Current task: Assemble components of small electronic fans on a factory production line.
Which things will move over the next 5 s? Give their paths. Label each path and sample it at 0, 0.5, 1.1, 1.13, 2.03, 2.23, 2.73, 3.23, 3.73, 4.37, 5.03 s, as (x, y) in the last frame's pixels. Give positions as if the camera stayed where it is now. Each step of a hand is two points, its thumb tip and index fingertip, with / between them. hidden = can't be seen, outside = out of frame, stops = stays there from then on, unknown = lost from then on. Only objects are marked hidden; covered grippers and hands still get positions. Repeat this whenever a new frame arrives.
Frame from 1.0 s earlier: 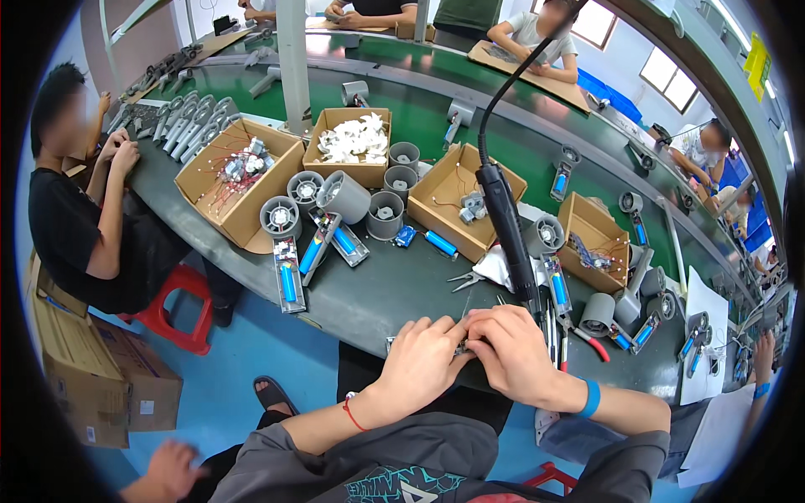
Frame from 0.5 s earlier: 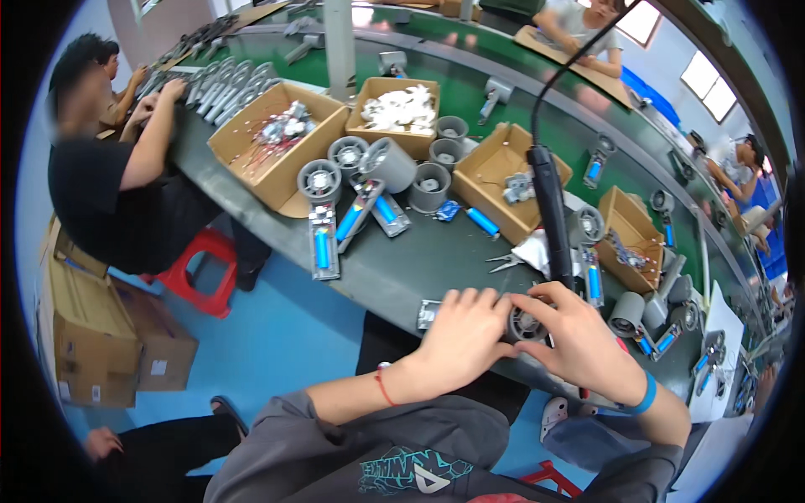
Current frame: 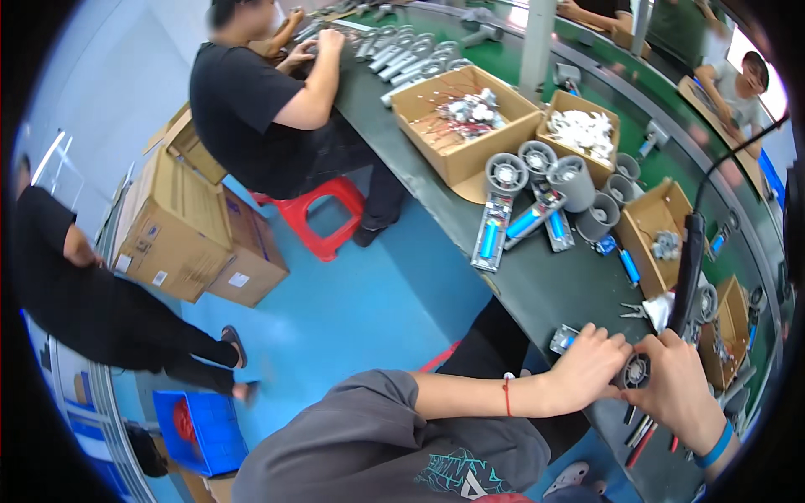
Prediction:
grey cylindrical fan housing: (635, 371) (639, 369) (637, 367) (638, 368) (654, 417) (626, 441) (604, 449) (623, 447) (608, 449) (566, 423) (603, 432)
white fan impeller with motor: hidden hidden hidden hidden (654, 397) (632, 430) (611, 443) (627, 452) (617, 455) hidden hidden
fan body with blue battery: (569, 342) (576, 339) (577, 332) (580, 331) (600, 330) (611, 336) stops
left hand: (610, 392)/(617, 356) (611, 394)/(620, 354) (615, 394)/(626, 349) (616, 393)/(626, 348) (609, 376)/(646, 326) (581, 406)/(587, 394) (541, 425)/(531, 414) (531, 436)/(512, 422) (539, 441)/(530, 432) (567, 424)/(581, 414) (605, 442)/(617, 410)
right hand: (627, 399)/(642, 357) (630, 396)/(650, 354) (626, 397)/(648, 357) (627, 397)/(649, 356) (625, 443)/(680, 398) (602, 461)/(645, 427) (581, 467)/(621, 437) (587, 459)/(654, 432) (583, 456)/(626, 448) (546, 455)/(581, 441) (591, 455)/(617, 441)

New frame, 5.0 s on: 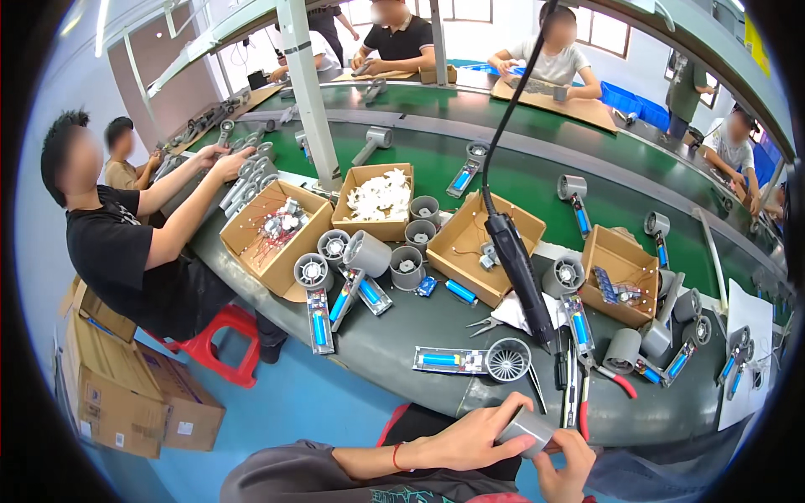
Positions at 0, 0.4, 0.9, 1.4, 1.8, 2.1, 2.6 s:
grey cylindrical fan housing: (526, 433) (522, 418) (527, 416) (515, 407) (489, 387) (492, 392) (497, 392)
white fan impeller with motor: hidden hidden hidden (556, 422) (536, 413) (514, 403) (524, 395)
left hand: (531, 440)/(528, 409) (527, 427)/(524, 394) (528, 423)/(527, 395) (500, 393)/(526, 387) (452, 352)/(513, 355) (461, 372)/(509, 354) (474, 375)/(512, 363)
right hand: (533, 453)/(547, 432) (531, 438)/(541, 418) (536, 434)/(547, 414) (549, 438)/(566, 416) (512, 437)/(553, 396) (501, 420)/(521, 390) (516, 418)/(526, 386)

